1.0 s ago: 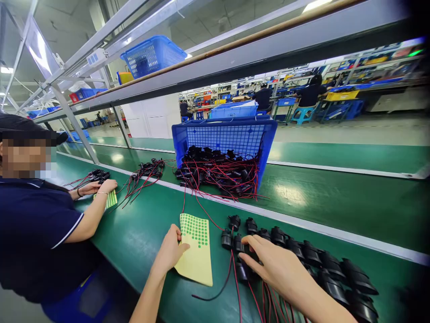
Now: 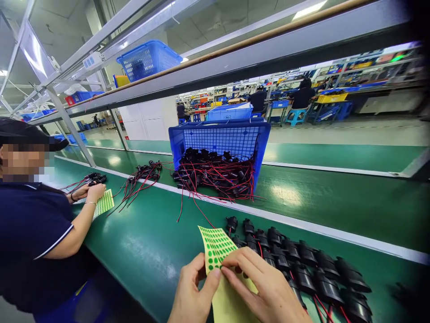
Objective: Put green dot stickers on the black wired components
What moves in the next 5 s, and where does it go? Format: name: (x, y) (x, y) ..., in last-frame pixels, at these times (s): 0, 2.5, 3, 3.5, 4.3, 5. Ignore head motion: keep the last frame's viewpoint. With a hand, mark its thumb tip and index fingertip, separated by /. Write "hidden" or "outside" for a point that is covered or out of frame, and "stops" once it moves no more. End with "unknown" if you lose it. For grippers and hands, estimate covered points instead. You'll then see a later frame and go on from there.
yellow sheet of green dot stickers: (227, 272) (185, 272) stops
black wired component: hidden (236, 249) (230, 269) (233, 274) (234, 279) (233, 278)
left hand: (222, 268)/(228, 264) (247, 282)/(231, 229) (254, 299)/(231, 256) (247, 289)/(239, 266) (241, 286)/(236, 271) (237, 284)/(234, 270)

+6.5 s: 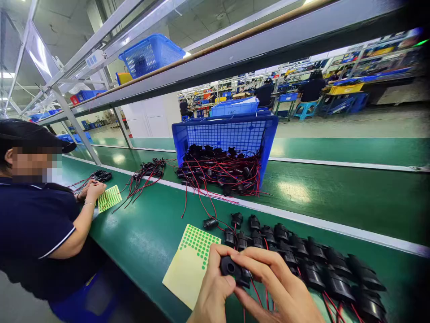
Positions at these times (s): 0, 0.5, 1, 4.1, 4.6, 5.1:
black wired component: (210, 223) (210, 223) (210, 223) (204, 218) (109, 180) (19, 269)
left hand: (233, 279)/(235, 261) (232, 282)/(236, 265) (231, 281)/(233, 264) (217, 213)/(208, 214) (138, 179)/(139, 166) (14, 266)/(57, 242)

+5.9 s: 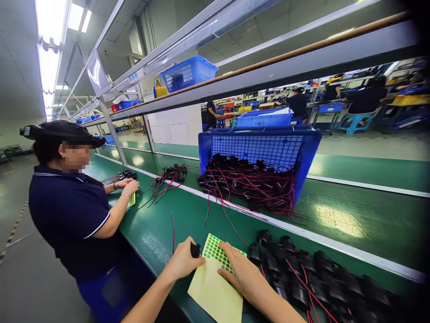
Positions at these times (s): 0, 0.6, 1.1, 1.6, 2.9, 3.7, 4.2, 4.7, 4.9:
yellow sheet of green dot stickers: (218, 280) (234, 277) (231, 279) (238, 285) stops
black wired component: (196, 250) (201, 257) (197, 252) (221, 264) (245, 283) (248, 289) (239, 272) (244, 283) (243, 285)
green dot sticker: hidden hidden hidden hidden (253, 269) (254, 273) (241, 276) (244, 290) (243, 294)
left hand: (204, 262)/(196, 251) (217, 261)/(207, 258) (211, 250)/(201, 249) (229, 273)/(225, 259) (256, 303)/(247, 270) (256, 307)/(247, 275) (243, 288)/(244, 262) (241, 287)/(254, 271) (241, 290)/(254, 274)
right hand: (218, 267)/(215, 250) (224, 259)/(221, 263) (224, 261)/(222, 269) (235, 266)/(234, 241) (261, 282)/(267, 298) (265, 289)/(270, 307) (246, 280)/(236, 261) (242, 292)/(231, 262) (241, 294)/(228, 264)

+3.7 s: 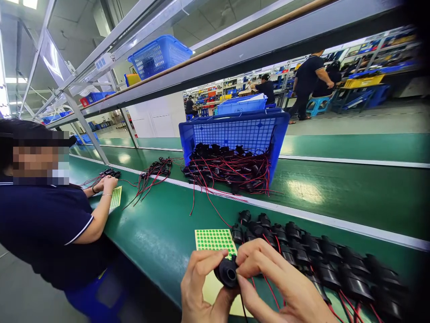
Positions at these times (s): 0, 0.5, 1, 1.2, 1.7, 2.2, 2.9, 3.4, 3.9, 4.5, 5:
yellow sheet of green dot stickers: (219, 269) (219, 269) (219, 269) (219, 269) (219, 269) (219, 269) (219, 269) (219, 269) (219, 269) (221, 263) (248, 266)
black wired component: (227, 272) (220, 257) (224, 268) (224, 269) (221, 271) (222, 273) (224, 275) (278, 234) (297, 274) hidden hidden
green dot sticker: (232, 257) (222, 261) (224, 274) (223, 277) hidden hidden hidden (265, 228) hidden hidden hidden
left hand: (235, 287)/(226, 260) (223, 271)/(224, 247) (221, 272)/(233, 253) (222, 273)/(233, 256) (222, 281)/(232, 266) (223, 278)/(235, 266) (224, 285)/(232, 271) outside unknown
right hand: (242, 270)/(246, 286) (226, 263)/(216, 248) (222, 277)/(211, 250) (222, 277)/(209, 253) (222, 278)/(206, 262) (223, 281)/(212, 264) (223, 282)/(214, 262) (259, 232)/(260, 232) (287, 270)/(303, 278) (253, 246)/(253, 254) (244, 263)/(235, 264)

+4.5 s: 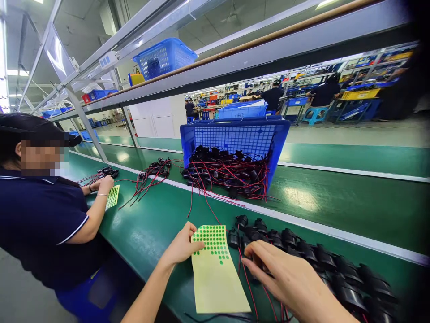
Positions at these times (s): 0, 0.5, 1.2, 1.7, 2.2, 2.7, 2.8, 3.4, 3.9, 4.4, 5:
yellow sheet of green dot stickers: (216, 267) (244, 272) (223, 266) (211, 263) stops
black wired component: hidden hidden hidden hidden (219, 168) (189, 137) (174, 150) (222, 274) (229, 286) (233, 292) (241, 299)
green dot sticker: hidden hidden hidden hidden hidden hidden hidden (277, 271) (270, 279) (268, 278) hidden
left hand: (207, 244)/(198, 237) (236, 252)/(228, 248) (213, 239)/(202, 243) (231, 184)/(228, 182) (235, 173)/(230, 169) (196, 138)/(189, 132) (178, 151)/(177, 142) (251, 296)/(232, 267) (256, 303)/(241, 277) (253, 322)/(234, 285) (259, 308)/(239, 292)
right hand: (249, 252)/(249, 259) (240, 268)/(231, 269) (244, 270)/(239, 280) (280, 245)/(279, 254) unknown

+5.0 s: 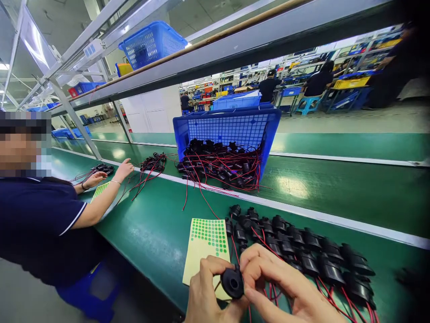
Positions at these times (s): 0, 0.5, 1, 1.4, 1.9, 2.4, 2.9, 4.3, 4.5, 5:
black wired component: (232, 283) (234, 287) (234, 293) (229, 281) (238, 282) (229, 270) (228, 275) (238, 270) (241, 277) (267, 274)
green dot sticker: hidden hidden hidden (237, 287) (234, 281) (230, 275) hidden (235, 269) (238, 279) (269, 268)
left hand: (249, 290)/(230, 277) (246, 293)/(229, 278) (248, 302)/(227, 284) (246, 300)/(232, 271) (243, 298)/(239, 271) (230, 285)/(237, 255) (227, 284)/(235, 269) (239, 290)/(246, 263) (242, 299)/(247, 270) outside/(261, 296)

